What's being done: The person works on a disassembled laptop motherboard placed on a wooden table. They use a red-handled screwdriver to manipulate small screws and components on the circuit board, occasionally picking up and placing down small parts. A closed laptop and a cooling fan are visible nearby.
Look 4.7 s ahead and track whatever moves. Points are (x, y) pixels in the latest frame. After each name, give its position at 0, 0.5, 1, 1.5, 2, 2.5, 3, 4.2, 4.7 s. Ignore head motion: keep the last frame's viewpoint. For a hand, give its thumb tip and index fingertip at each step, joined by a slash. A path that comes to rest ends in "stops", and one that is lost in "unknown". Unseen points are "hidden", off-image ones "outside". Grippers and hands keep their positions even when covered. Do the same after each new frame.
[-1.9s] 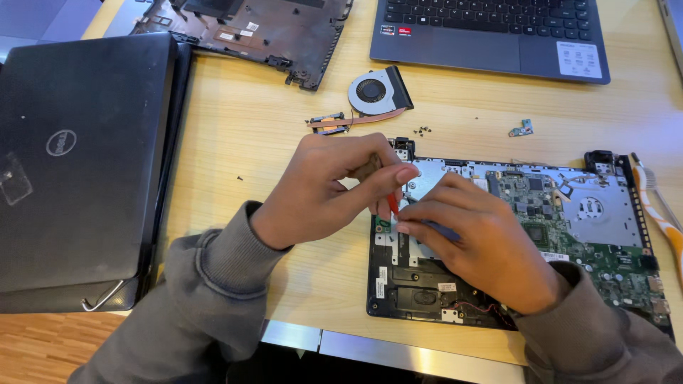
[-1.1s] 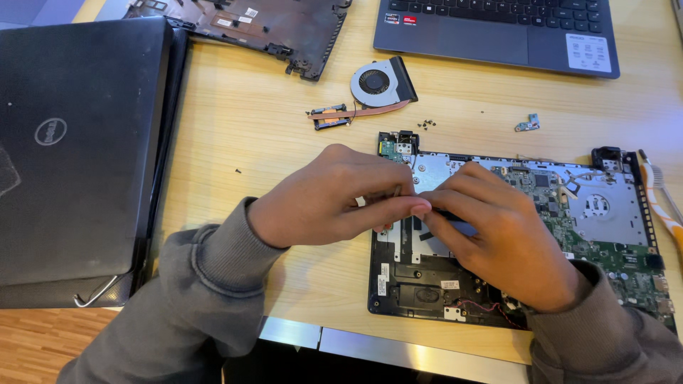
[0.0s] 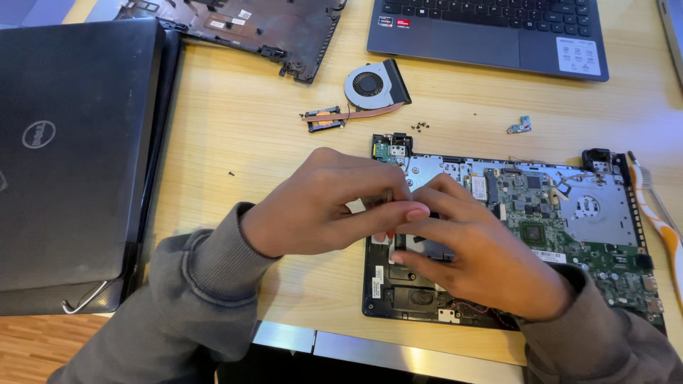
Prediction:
small red-handled precision screwdriver: (391, 227) (390, 221) (392, 204) (391, 200) (405, 197) (417, 195) (544, 151) (526, 136) (521, 144)
left hand: (414, 211)/(395, 218) (410, 205)/(403, 213) (395, 185)/(403, 186) (393, 182)/(401, 185) (405, 179)/(410, 180) (414, 175)/(417, 189) (565, 130)/(549, 144) (552, 105)/(526, 130) (550, 117)/(522, 137)
right hand: (390, 258)/(391, 231) (391, 255)/(389, 244) (401, 235)/(392, 225) (405, 226)/(402, 224) (407, 221)/(404, 219) (415, 214)/(417, 220) (505, 166)/(517, 157) (511, 167)/(516, 142) (532, 173)/(513, 159)

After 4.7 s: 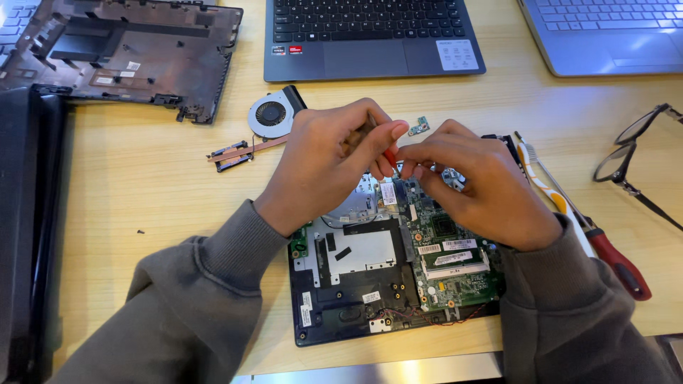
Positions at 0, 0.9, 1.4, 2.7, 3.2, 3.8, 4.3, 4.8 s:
small red-handled precision screwdriver: (388, 156) (384, 158) (390, 163) (425, 152) (410, 153) (417, 138) (411, 130) (412, 138)
left hand: (401, 129)/(391, 148) (397, 135)/(387, 152) (405, 141)/(397, 158) (431, 135)/(414, 138) (411, 133)/(421, 146) (411, 143)/(426, 142) (413, 134)/(411, 148) (415, 144)/(423, 140)
right hand: (420, 174)/(400, 166) (418, 171)/(392, 164) (398, 178)/(390, 171) (392, 160)/(413, 162) (397, 163)/(416, 164) (394, 165)/(426, 166) (395, 158)/(399, 109) (392, 162)/(389, 116)

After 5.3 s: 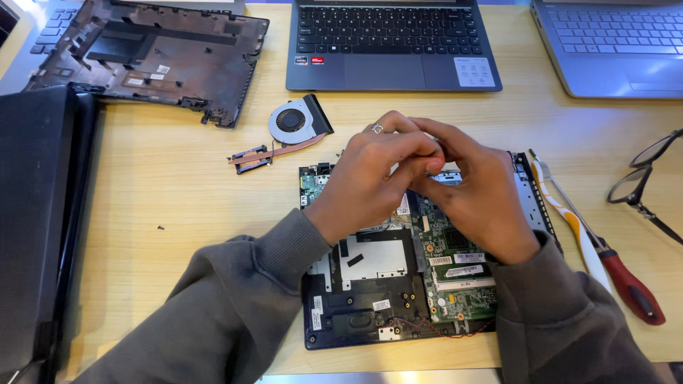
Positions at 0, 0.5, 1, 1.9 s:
left hand: (433, 159)/(431, 168) (441, 155)/(427, 162) (439, 157)/(439, 153) (444, 155)/(435, 161)
right hand: (408, 175)/(411, 123) (429, 169)/(420, 154) (413, 166)/(424, 166) (412, 178)/(427, 185)

